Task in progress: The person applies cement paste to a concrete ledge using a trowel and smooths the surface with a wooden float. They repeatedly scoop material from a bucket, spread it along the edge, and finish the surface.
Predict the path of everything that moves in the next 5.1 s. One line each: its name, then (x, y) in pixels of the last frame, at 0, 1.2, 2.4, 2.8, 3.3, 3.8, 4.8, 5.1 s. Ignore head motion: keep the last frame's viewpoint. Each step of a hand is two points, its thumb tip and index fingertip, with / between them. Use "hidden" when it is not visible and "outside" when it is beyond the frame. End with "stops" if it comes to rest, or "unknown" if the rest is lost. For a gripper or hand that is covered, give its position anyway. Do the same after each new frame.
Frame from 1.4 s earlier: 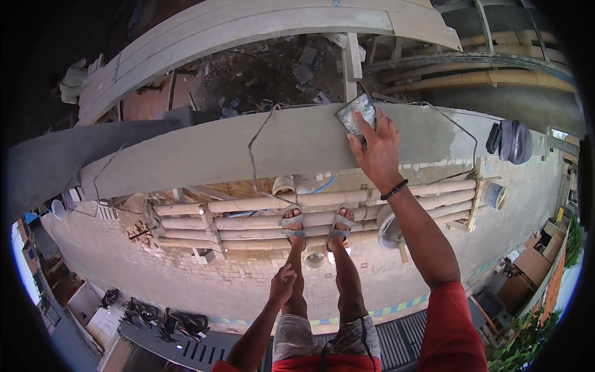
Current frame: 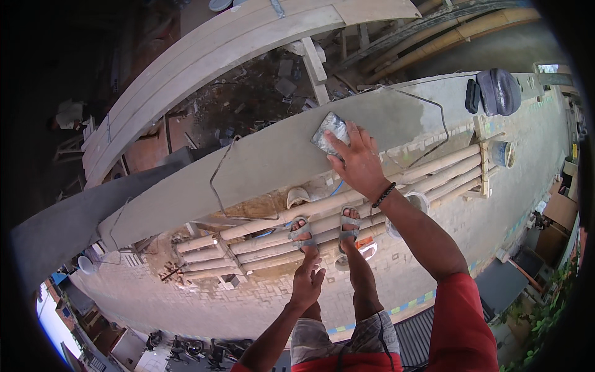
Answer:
grey rectangular sponge float block: (331, 134) (444, 116) (426, 118) (454, 116) (443, 114) (422, 109) (461, 145) (456, 153)
left hand: (321, 271)/(315, 254) (362, 166)/(356, 126) (360, 169)/(355, 128) (402, 161)/(401, 122) (418, 148)/(419, 120) (388, 136)/(379, 105) (371, 136)/(364, 104) unknown
right hand: (340, 145)/(340, 123) (441, 135)/(447, 114) (433, 133)/(426, 114) (453, 135)/(452, 114) (443, 133)/(444, 112) (429, 130)/(425, 109) (483, 156)/(461, 135) (475, 165)/(458, 141)

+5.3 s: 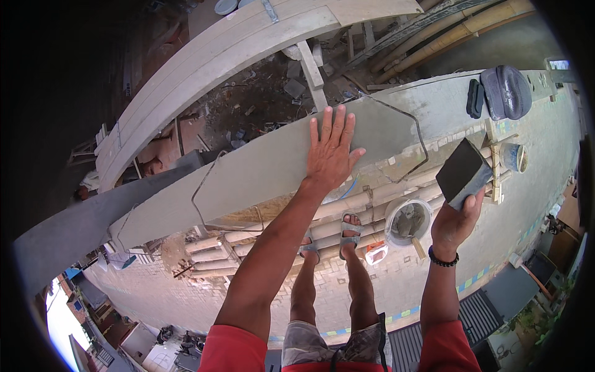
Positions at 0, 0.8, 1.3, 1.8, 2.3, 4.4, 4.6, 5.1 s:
grey rectangular sponge float block: (463, 173) (306, 168) (319, 152) (279, 172) (301, 163) (372, 145) (361, 189) (411, 260)
left hand: (361, 153)/(351, 117) (278, 314)/(267, 303) (280, 321)/(273, 313) (275, 321)/(269, 313) (276, 322)/(271, 315) (276, 332)/(273, 326) (271, 330)/(270, 324) (255, 332)/(254, 324)
right hand: (469, 199)/(466, 163) (306, 186)/(297, 162) (307, 177)/(305, 151) (296, 182)/(284, 160) (308, 174)/(297, 151) (365, 165)/(368, 138) (363, 204)/(367, 174) (412, 265)/(421, 250)

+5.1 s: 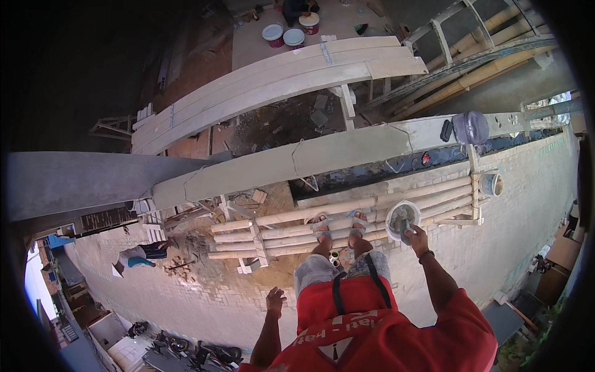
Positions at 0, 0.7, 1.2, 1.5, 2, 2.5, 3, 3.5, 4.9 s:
grey rectangular sponge float block: (405, 230) (418, 250) (409, 270) (403, 288) (400, 311) (410, 253) (406, 136) (409, 128) (421, 137)
left hand: (280, 290)/(278, 287) (275, 273)/(275, 269) (272, 245)/(270, 239) (302, 223)/(294, 209) (350, 192)/(348, 167) (368, 167)/(373, 142) (365, 165)/(374, 145) (366, 160)/(376, 145) (367, 165)/(377, 146)
right hand: (406, 232)/(412, 225) (420, 247)/(420, 243) (414, 269)/(414, 265) (406, 287)/(406, 282) (403, 311)/(403, 307) (406, 260)/(415, 250) (406, 148)/(405, 133) (407, 141)/(405, 127) (420, 149)/(417, 135)

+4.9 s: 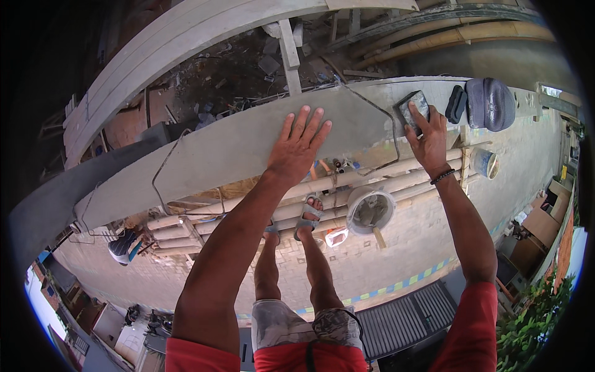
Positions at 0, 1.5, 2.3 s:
grey rectangular sponge float block: (414, 111) (414, 102) (400, 118)
right hand: (410, 131)/(407, 107) (406, 115)/(411, 91) (404, 136)/(400, 112)

